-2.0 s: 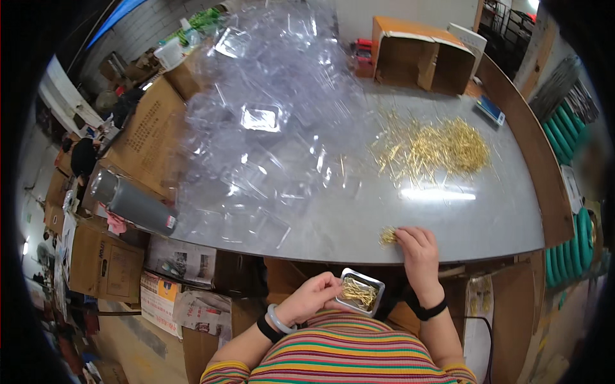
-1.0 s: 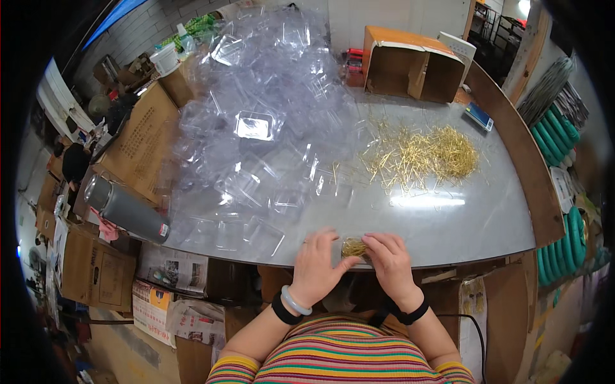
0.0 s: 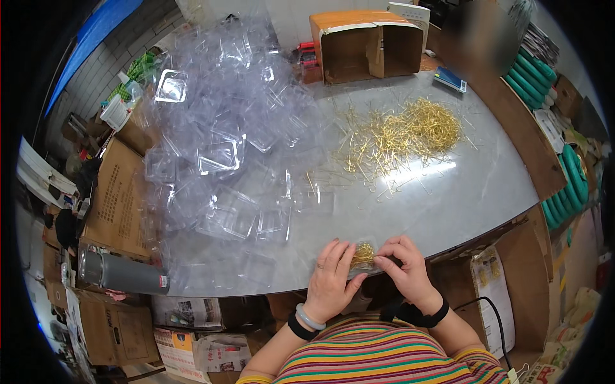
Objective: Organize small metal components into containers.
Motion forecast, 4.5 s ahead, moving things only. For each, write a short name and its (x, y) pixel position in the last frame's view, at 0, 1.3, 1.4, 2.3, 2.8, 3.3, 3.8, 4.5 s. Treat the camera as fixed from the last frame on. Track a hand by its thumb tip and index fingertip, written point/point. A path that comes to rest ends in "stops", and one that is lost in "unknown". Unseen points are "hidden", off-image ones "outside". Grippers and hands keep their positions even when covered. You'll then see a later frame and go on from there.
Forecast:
clear plastic container with gold pins: (362, 255) (349, 259) (348, 260) (365, 245) (362, 246) (503, 190) (513, 187) (513, 187)
left hand: (363, 275)/(352, 245) (364, 291)/(321, 231) (365, 295)/(322, 232) (364, 267)/(350, 230) (370, 274)/(352, 228) (361, 276)/(343, 234) (365, 270)/(343, 234) (364, 264)/(350, 232)
right hand: (377, 261)/(378, 256) (345, 285)/(351, 248) (346, 283)/(350, 248) (368, 263)/(376, 217) (369, 263)/(367, 231) (498, 201)/(509, 190) (409, 174)/(395, 162) (382, 172)/(362, 170)

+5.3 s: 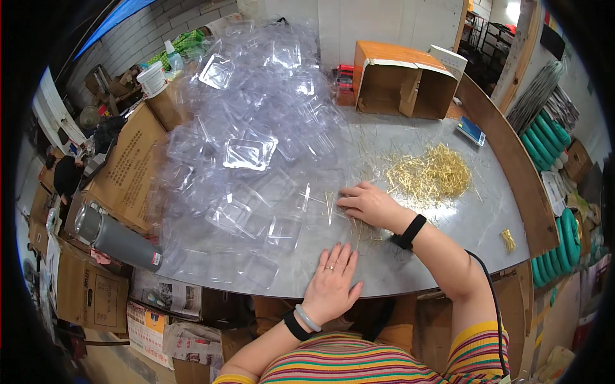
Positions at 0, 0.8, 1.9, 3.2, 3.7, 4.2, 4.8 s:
bunch of gold pins: hidden hidden (388, 239) (356, 256) (354, 263) (357, 270) (360, 269)
left hand: (360, 284)/(353, 253) (359, 285)/(353, 253) (349, 284)/(349, 251) (342, 284)/(340, 253) (344, 280)/(343, 252) (346, 282)/(348, 257) (354, 286)/(355, 257)
right hand: (354, 210)/(345, 202) (383, 257)/(380, 225) (358, 271)/(365, 242) (365, 271)/(360, 251) (363, 274)/(362, 254) (356, 281)/(360, 250) (368, 279)/(368, 252)

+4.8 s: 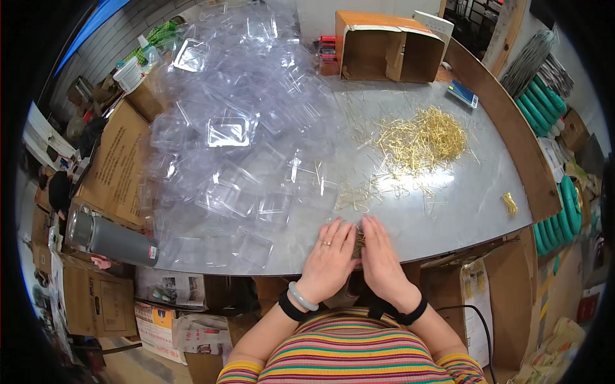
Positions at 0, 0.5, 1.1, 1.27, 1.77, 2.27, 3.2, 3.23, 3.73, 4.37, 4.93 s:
bunch of gold pins: (359, 240) (353, 245) (357, 247) (358, 246) (357, 245) (355, 245) (341, 244) (344, 246) (356, 245) (346, 235) (357, 234)
clear plastic clamshell container: (253, 248) (253, 248) (253, 248) (253, 248) (253, 248) (253, 248) (253, 248) (253, 248) (253, 248) (253, 248) (310, 266)
left hand: (354, 258)/(353, 228) (350, 257)/(344, 226) (350, 255)/(351, 227) (347, 254)/(353, 228) (351, 257)/(354, 228) (345, 257)/(346, 221) (340, 260)/(340, 231) (344, 260)/(344, 229) (346, 256)/(348, 234) (335, 269)/(329, 242) (302, 278)/(302, 270)
right hand: (368, 250)/(366, 221) (364, 259)/(358, 231) (367, 258)/(363, 231) (373, 251)/(376, 230) (370, 267)/(372, 245) (365, 253)/(361, 230) (361, 256)/(350, 237) (362, 256)/(351, 236) (361, 255)/(359, 225) (366, 247)/(361, 228) (332, 278)/(320, 262)

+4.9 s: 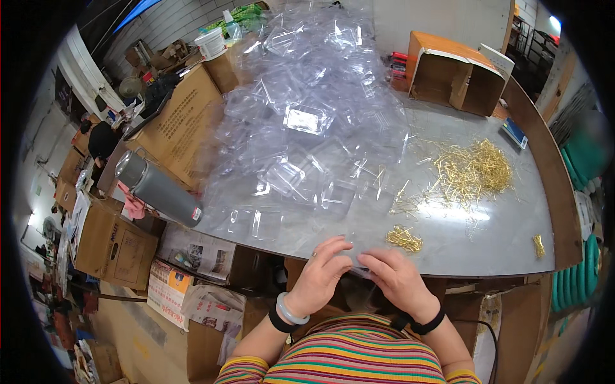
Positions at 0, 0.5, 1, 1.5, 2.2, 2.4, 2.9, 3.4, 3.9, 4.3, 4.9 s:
bunch of gold pins: (404, 239) (404, 239) (404, 239) (404, 239) (404, 239) (404, 239) (397, 240) (372, 294) (388, 256) (399, 260) (394, 253)
clear plastic clamshell container: (356, 259) (368, 267) (383, 267) (384, 273) (377, 267) (364, 274) (368, 298) (372, 293) (389, 256) (399, 260) (389, 253)
empty clear plastic container: hidden hidden hidden (302, 239) (331, 231) stops
left hand: (345, 270)/(347, 261) (360, 265)/(359, 238) (379, 285)/(384, 270) (295, 240)/(290, 229) (325, 253)/(326, 236) (354, 277)/(350, 246) (357, 296)/(365, 282) (367, 298)/(378, 280) (381, 267)/(382, 233) (389, 269)/(397, 239) (378, 265)/(388, 241)
right hand: (372, 276)/(367, 257) (375, 279)/(371, 263) (372, 286)/(371, 274) (384, 287)/(388, 280) (389, 286)/(381, 269) (379, 292)/(368, 277) (407, 256)/(406, 235) (390, 303)/(381, 288) (402, 262)/(398, 249) (403, 265)/(407, 244) (409, 257)/(411, 246)

